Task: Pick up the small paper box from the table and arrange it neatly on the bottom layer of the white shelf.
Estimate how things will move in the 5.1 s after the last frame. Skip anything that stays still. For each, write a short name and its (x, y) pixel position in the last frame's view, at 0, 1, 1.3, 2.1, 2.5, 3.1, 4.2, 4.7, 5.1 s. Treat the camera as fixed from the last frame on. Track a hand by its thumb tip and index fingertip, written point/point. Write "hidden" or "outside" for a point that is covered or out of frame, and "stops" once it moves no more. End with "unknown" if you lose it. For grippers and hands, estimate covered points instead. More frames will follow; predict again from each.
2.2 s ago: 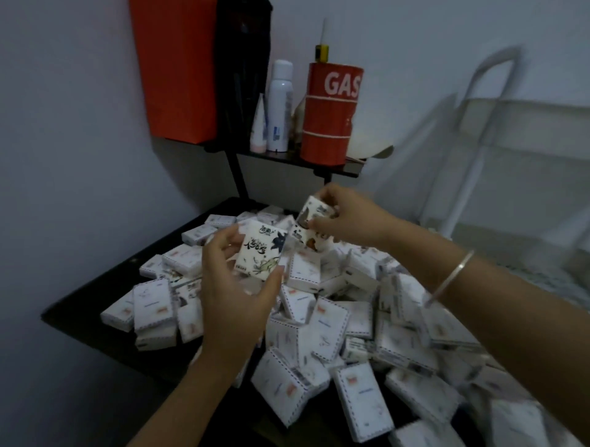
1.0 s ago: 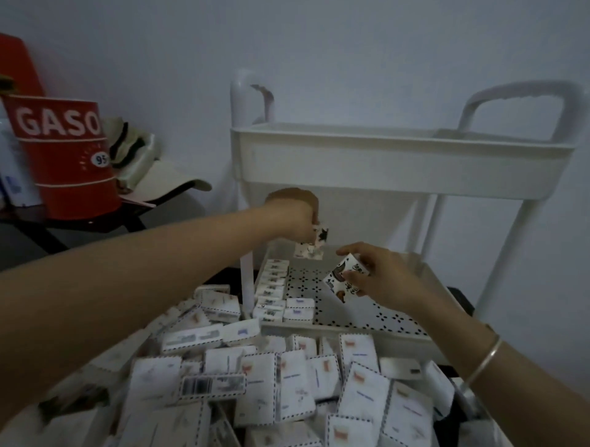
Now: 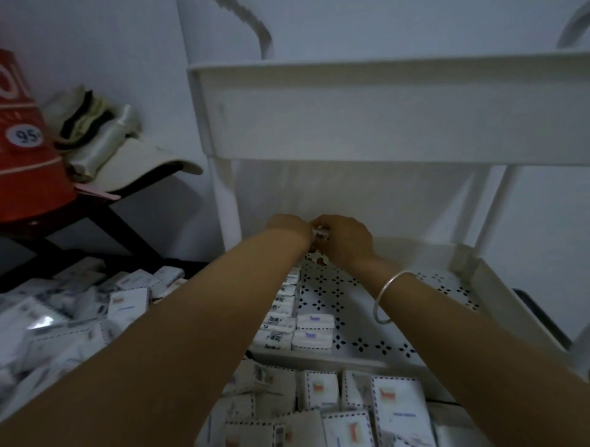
white box with striped border: (301, 431) (301, 431) (301, 431) (273, 424) (276, 437) (339, 276) (312, 306) stops
white box with striped border: (348, 431) (348, 431) (348, 431) (319, 430) (326, 437) (391, 318) (327, 299) (314, 291) (313, 289)
left hand: (292, 250)/(287, 242) (300, 300)/(321, 321) outside/(342, 395) (265, 426)/(288, 385) outside/(286, 404) (334, 272)/(344, 252) (295, 296)/(312, 313) (184, 315)/(207, 334) (194, 326)/(214, 347)
right hand: (314, 235)/(310, 221) (322, 262)/(312, 245) (378, 322)/(366, 324) outside/(300, 380) (310, 441)/(316, 397) (394, 316)/(394, 291) (319, 283)/(306, 276) (326, 294)/(316, 284) (326, 291)/(318, 284)

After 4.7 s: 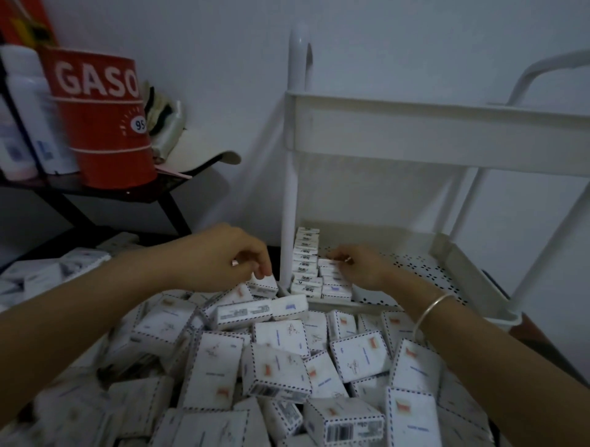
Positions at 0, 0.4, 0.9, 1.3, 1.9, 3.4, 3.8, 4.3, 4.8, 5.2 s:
white box with striped border: (243, 313) (243, 313) (243, 313) (243, 313) (253, 294) (350, 229) (335, 245) stops
white box with striped border: (289, 306) (289, 306) (289, 306) (289, 306) (299, 304) (333, 254) stops
white box with striped border: hidden hidden hidden hidden hidden (241, 316) (241, 316) (241, 316) (231, 305) (236, 295)
left hand: (254, 263)/(272, 276) (260, 271)/(277, 285) (262, 273)/(278, 285) (266, 288)/(268, 291) (255, 278)/(260, 278) (339, 218)/(350, 203) (328, 238)/(337, 231) (324, 247)/(331, 248) (249, 296)/(238, 272) (244, 300)/(239, 266)
right hand: (340, 264)/(330, 257) (340, 262)/(331, 258) (331, 248)/(332, 250) (326, 230)/(329, 231) (290, 318)/(294, 295) (337, 251)/(332, 251) (345, 263)/(342, 259) (356, 247)/(348, 239) (275, 262)/(271, 266) (275, 274)/(259, 257)

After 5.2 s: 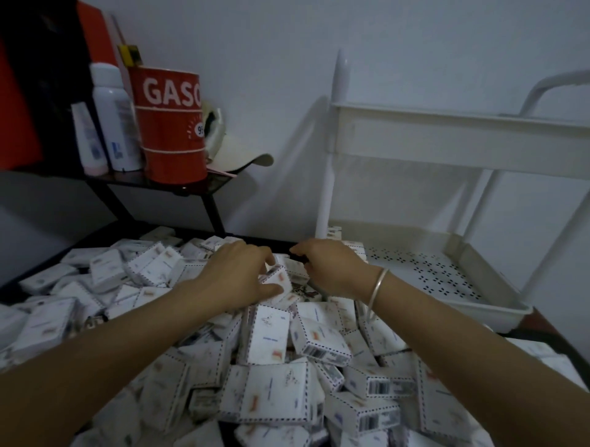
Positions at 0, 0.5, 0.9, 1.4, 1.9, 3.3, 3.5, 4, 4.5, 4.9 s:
white box with striped border: (275, 280) (262, 245) (335, 241) (399, 219) (368, 232) hidden hidden hidden hidden hidden
white box with striped border: (294, 267) (289, 265) (367, 241) (409, 251) (399, 251) (352, 236) hidden hidden hidden hidden
white box with striped border: (268, 335) (268, 335) (268, 335) (268, 335) (268, 335) (268, 335) (268, 335) (265, 334) (275, 277) (335, 249)
white box with striped border: (321, 340) (321, 340) (321, 340) (321, 340) (321, 340) (321, 340) (321, 340) (321, 339) (324, 326) (383, 290)
left hand: (284, 284)/(277, 255) (263, 238)/(261, 226) (335, 236)/(342, 211) (393, 214)/(403, 197) (355, 222)/(374, 204) (312, 239)/(331, 247) (284, 257)/(297, 262) (279, 339)/(283, 307) (284, 273)/(288, 249) (343, 249)/(331, 223)
right hand: (309, 263)/(293, 248) (294, 276)/(293, 251) (357, 261)/(363, 228) (413, 248)/(409, 241) (404, 251)/(411, 233) (354, 236)/(352, 221) (353, 229)/(350, 217) (312, 314)/(301, 306) (308, 333)/(296, 296) (366, 271)/(364, 262)

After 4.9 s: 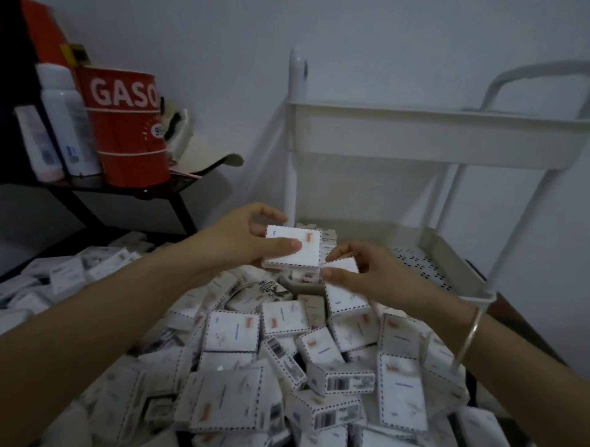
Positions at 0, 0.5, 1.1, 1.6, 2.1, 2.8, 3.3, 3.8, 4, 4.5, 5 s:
white box with striped border: (292, 247) (349, 227) (336, 214) (333, 223) (333, 218) (332, 212) (325, 224) (326, 232) hidden hidden hidden
white box with striped border: (344, 287) (384, 259) (369, 224) (366, 224) (360, 235) (351, 249) (347, 250) (342, 217) (336, 217) hidden hidden
left hand: (299, 247)/(292, 221) (347, 222)/(351, 203) (332, 207)/(337, 199) (328, 213)/(334, 203) (322, 197)/(325, 189) (324, 202)/(330, 192) (320, 218)/(326, 209) (318, 228)/(323, 222) (319, 228)/(318, 224) (322, 215)/(319, 205) (326, 230)/(332, 237)
right hand: (324, 268)/(327, 259) (371, 240)/(382, 241) (367, 216)/(369, 206) (366, 216)/(365, 207) (327, 236)/(330, 233) (335, 230)/(334, 228) (332, 232)/(334, 238) (337, 215)/(339, 206) (327, 215)/(329, 210) (331, 223)/(324, 227) (348, 221)/(335, 219)

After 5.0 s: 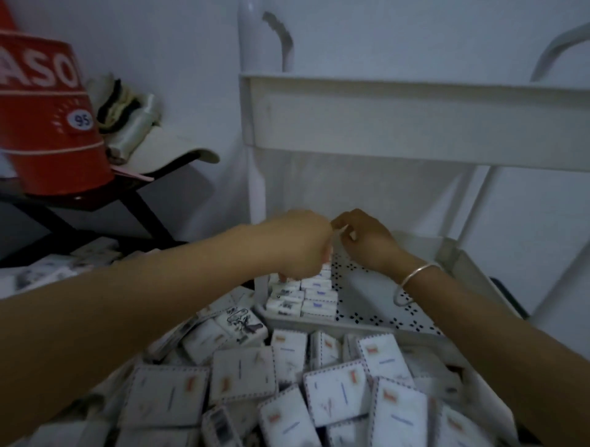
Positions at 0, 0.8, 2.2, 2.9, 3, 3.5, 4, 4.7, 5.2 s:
white box with striped border: (338, 392) (337, 361) (328, 206) (322, 216) (321, 221) (322, 229) (320, 232) hidden hidden
white box with striped border: (384, 359) (383, 346) (344, 263) (346, 269) (346, 269) (347, 270) (343, 257) (353, 310) (343, 300)
cream box with black drawing: (242, 324) (242, 324) (242, 324) (242, 324) (242, 324) (242, 324) (242, 324) (242, 324) (246, 308)
left hand: (312, 248)/(321, 256) (330, 375)/(328, 346) (318, 200)/(323, 191) (318, 213)/(314, 208) (320, 219)/(311, 214) (313, 218)/(315, 213) (313, 225)/(312, 222) (311, 246)/(329, 251) (256, 326)/(254, 297)
right hand: (346, 232)/(331, 227) (368, 341)/(356, 317) (331, 229)/(314, 228) (331, 237)/(314, 228) (330, 237)/(315, 227) (328, 238)/(328, 215) (338, 225)/(333, 219) (345, 314)/(345, 301) (347, 293)/(329, 272)

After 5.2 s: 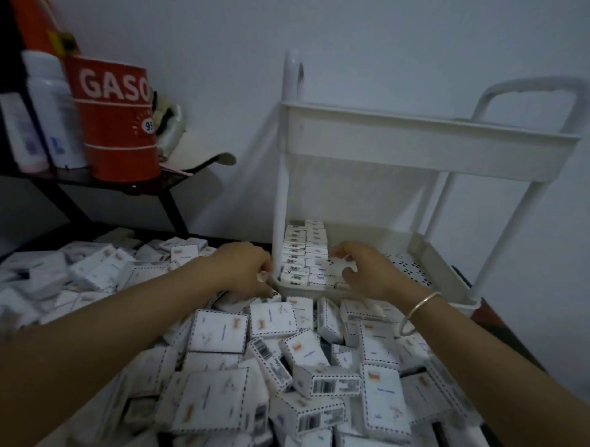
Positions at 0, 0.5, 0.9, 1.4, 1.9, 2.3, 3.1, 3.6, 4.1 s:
white box with striped border: (340, 274) (349, 282) stops
cream box with black drawing: (265, 279) (274, 286) (274, 270) (269, 266) (271, 268) (288, 255) (322, 222) hidden hidden
cream box with blue cartoon print: hidden hidden (318, 332) (313, 345) (312, 326) (332, 288) (349, 246) (335, 230) (336, 232)
left hand: (274, 292)/(268, 273) (279, 298)/(265, 276) (282, 291)/(276, 251) (267, 282)/(274, 251) (266, 275)/(275, 247) (285, 259)/(296, 242) (318, 215)/(326, 204) (307, 198)/(309, 195) (302, 199)/(304, 196)
right hand: (343, 268)/(329, 252) (320, 337)/(309, 324) (308, 355)/(311, 313) (302, 364)/(304, 323) (303, 343)/(307, 307) (334, 288)/(331, 270) (353, 231)/(340, 224) (337, 223)/(340, 221) (340, 227)/(342, 221)

